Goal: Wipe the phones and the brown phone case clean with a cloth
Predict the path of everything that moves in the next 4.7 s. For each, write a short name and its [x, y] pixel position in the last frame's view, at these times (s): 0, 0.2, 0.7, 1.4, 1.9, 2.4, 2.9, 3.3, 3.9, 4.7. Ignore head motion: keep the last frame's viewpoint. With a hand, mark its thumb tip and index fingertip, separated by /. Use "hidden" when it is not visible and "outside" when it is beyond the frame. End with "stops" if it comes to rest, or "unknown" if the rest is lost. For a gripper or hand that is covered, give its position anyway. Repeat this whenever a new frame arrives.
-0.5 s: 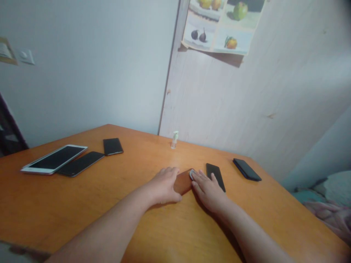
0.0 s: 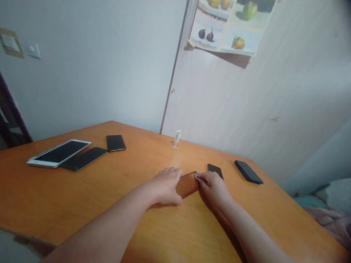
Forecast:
translucent brown phone case: [186, 186] [188, 190] [181, 192] [185, 191] [187, 190] [187, 189] [186, 188] [189, 183] [182, 189] [187, 189]
small crumpled white cloth: [197, 176] [201, 175] [180, 180] [196, 182] [204, 187] [198, 189] [191, 187] [180, 190] [186, 185] [193, 180]
left hand: [180, 201]/[182, 183] [182, 209]/[184, 185] [179, 211]/[181, 181] [181, 209]/[178, 188] [180, 207]/[179, 188] [180, 206]/[178, 188] [181, 206]/[178, 188] [180, 207]/[177, 189] [181, 206]/[183, 178] [181, 205]/[182, 179]
right hand: [200, 179]/[196, 179] [201, 176]/[200, 175] [187, 188]/[178, 187] [199, 185]/[194, 185] [209, 190]/[204, 190] [203, 192]/[200, 193] [196, 192]/[191, 192] [189, 194]/[183, 197] [186, 193]/[179, 181] [196, 190]/[188, 181]

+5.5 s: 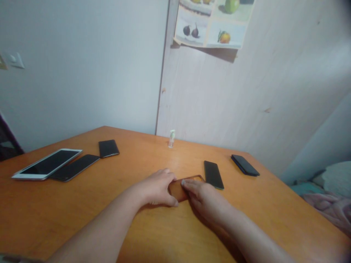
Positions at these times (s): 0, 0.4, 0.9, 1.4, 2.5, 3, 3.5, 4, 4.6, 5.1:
small crumpled white cloth: [190, 188] [191, 194] [181, 199] [179, 197] [186, 184] [173, 171] [165, 173] [162, 187] [168, 187] [173, 190]
left hand: [177, 206]/[176, 188] [177, 205]/[176, 187] [178, 204]/[176, 188] [178, 205]/[176, 189] [188, 186]/[191, 181] [174, 172]/[175, 170] [167, 173]/[169, 172] [165, 187]/[166, 188] [169, 187]/[168, 190] [173, 190]/[175, 193]

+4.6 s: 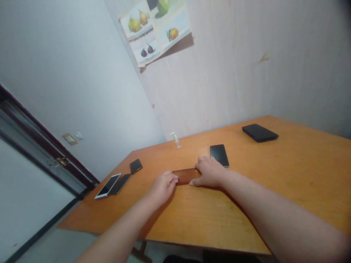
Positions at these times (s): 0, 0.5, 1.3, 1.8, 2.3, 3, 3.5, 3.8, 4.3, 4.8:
small crumpled white cloth: [177, 180] [181, 182] [182, 174] [184, 173] [182, 170] [171, 171] [181, 182] [181, 181] stops
left hand: [176, 180]/[179, 183] [180, 181]/[184, 184] [183, 175]/[186, 178] [185, 174]/[188, 178] [182, 169]/[185, 172] [172, 171]/[174, 175] [181, 181]/[184, 185] [183, 170]/[185, 174] [190, 177]/[191, 183] [181, 177]/[183, 181]

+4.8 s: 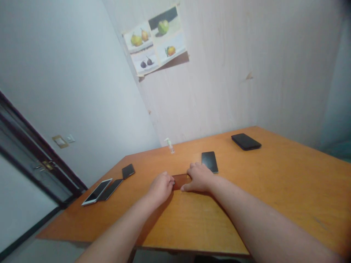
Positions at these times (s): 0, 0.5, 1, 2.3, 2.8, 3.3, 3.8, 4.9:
small crumpled white cloth: [173, 184] [172, 184] [171, 184] hidden [163, 183] [170, 182] [178, 182] [178, 189]
left hand: [173, 183]/[175, 187] [179, 175]/[180, 177] [171, 184]/[173, 186] [182, 176]/[184, 178] [164, 183]/[165, 185] [183, 179]/[185, 182] [178, 182]/[181, 186] [178, 188]/[182, 191]
right hand: [181, 190]/[189, 178] [181, 190]/[190, 178] [181, 190]/[190, 178] [182, 189]/[190, 178] [181, 190]/[190, 177] [185, 191]/[190, 177] [196, 191]/[194, 174] [196, 191]/[195, 178]

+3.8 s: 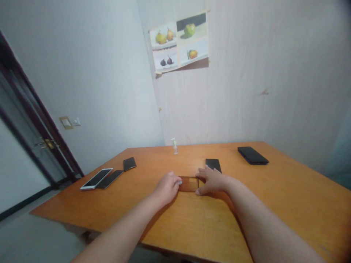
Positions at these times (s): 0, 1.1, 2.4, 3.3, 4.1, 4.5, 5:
translucent brown phone case: [185, 184] [184, 183] [174, 182] [173, 181] [182, 185] stops
small crumpled white cloth: [179, 183] [179, 190] [194, 184] [196, 176] [167, 179] [166, 186] [179, 171]
left hand: [180, 183]/[182, 188] [180, 190]/[183, 193] [193, 185]/[196, 189] [194, 177]/[197, 180] [166, 179]/[168, 182] [166, 186]/[168, 189] [178, 170]/[180, 170]

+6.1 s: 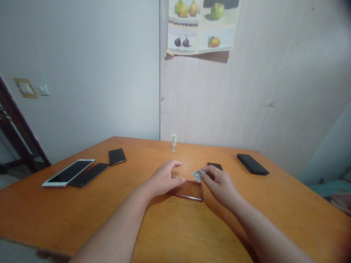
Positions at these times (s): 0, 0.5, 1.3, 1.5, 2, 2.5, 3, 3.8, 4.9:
small crumpled white cloth: [198, 175] [199, 188] [197, 187] [198, 184] [202, 183] [192, 185] [195, 179] [188, 179] [188, 175]
left hand: [184, 181]/[182, 168] [177, 197]/[180, 183] [184, 199]/[178, 186] [183, 198]/[178, 185] [183, 198]/[178, 185] [183, 198]/[178, 184] [185, 198]/[179, 184] [186, 198]/[179, 187] [188, 198]/[181, 186]
right hand: [201, 176]/[198, 177] [199, 186]/[201, 189] [200, 184]/[201, 187] [200, 183]/[202, 188] [202, 182]/[205, 187] [199, 185]/[198, 187] [196, 185]/[196, 189] [190, 191]/[184, 181] [192, 187]/[188, 176]

